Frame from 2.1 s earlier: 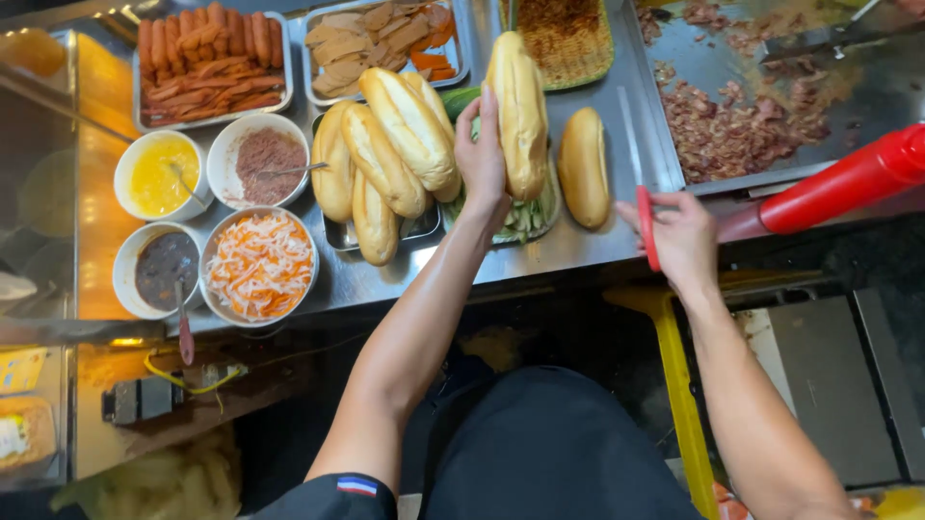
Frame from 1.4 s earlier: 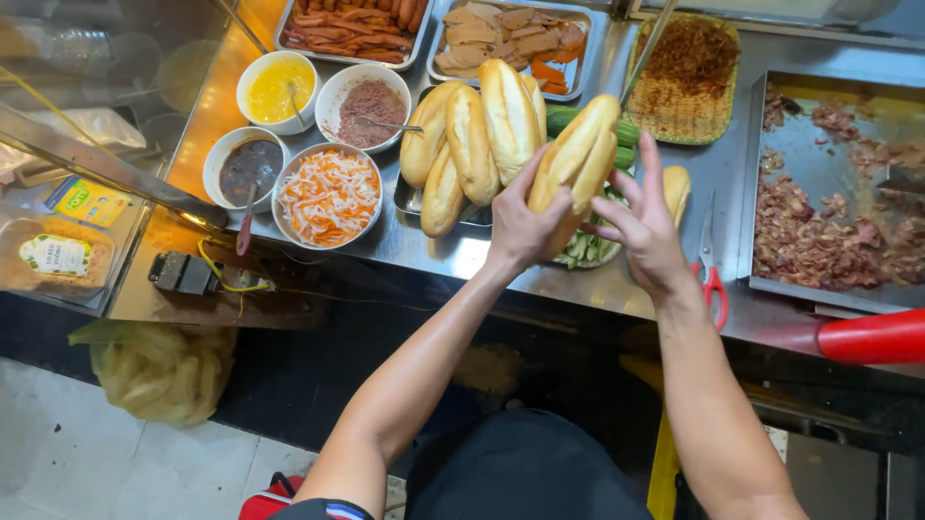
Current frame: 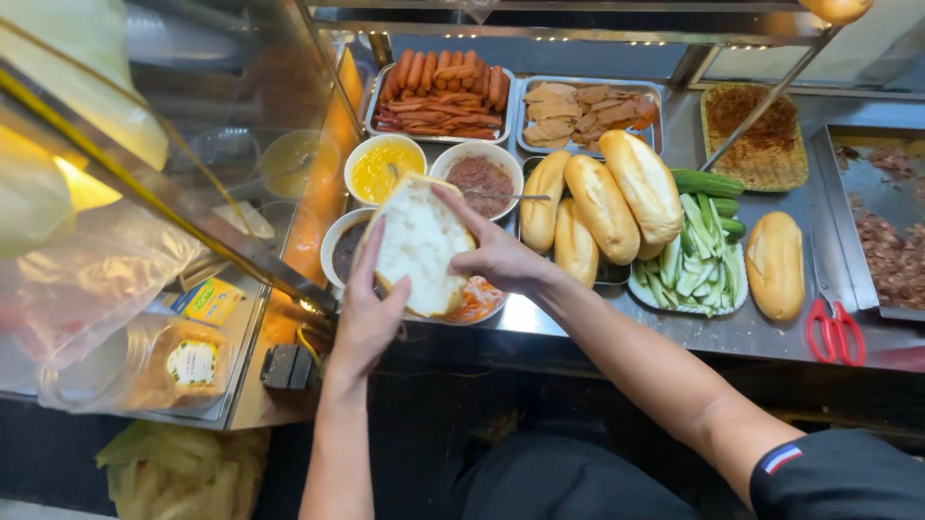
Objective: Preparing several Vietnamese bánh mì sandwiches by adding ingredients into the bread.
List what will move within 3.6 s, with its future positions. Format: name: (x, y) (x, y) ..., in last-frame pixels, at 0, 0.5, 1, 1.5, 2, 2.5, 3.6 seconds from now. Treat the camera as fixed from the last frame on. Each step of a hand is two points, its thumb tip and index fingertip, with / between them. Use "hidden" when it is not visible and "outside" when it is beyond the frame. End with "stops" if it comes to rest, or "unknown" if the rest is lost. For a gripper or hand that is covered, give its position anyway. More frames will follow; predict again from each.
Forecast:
split baguette roll: (421, 246) (387, 190) (424, 147) (777, 262) outside outside (425, 175)
metal tongs: hidden hidden hidden outside outside outside (425, 84)
left hand: (406, 281)/(380, 219) (430, 230)/(365, 190) (444, 198)/(404, 142) (739, 316)/(755, 235) outside outside (455, 229)/(393, 172)
right hand: (457, 271)/(433, 190) (407, 210)/(392, 140) (437, 167)/(434, 120) (863, 298)/(837, 271) outside outside (518, 126)/(528, 87)

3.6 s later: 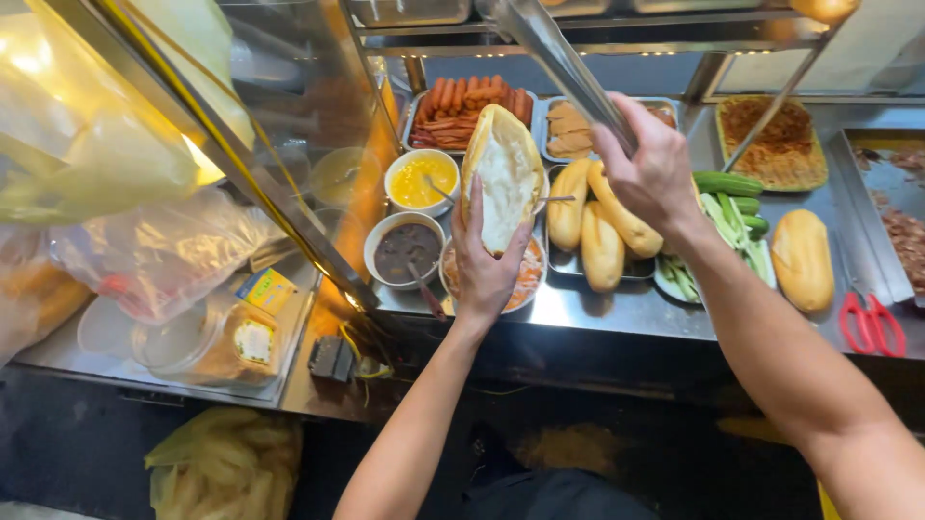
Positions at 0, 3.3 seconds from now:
split baguette roll: (503, 179) (419, 135)
left hand: (530, 229)/(474, 177) (434, 167)/(403, 136)
right hand: (595, 130)/(603, 95) outside

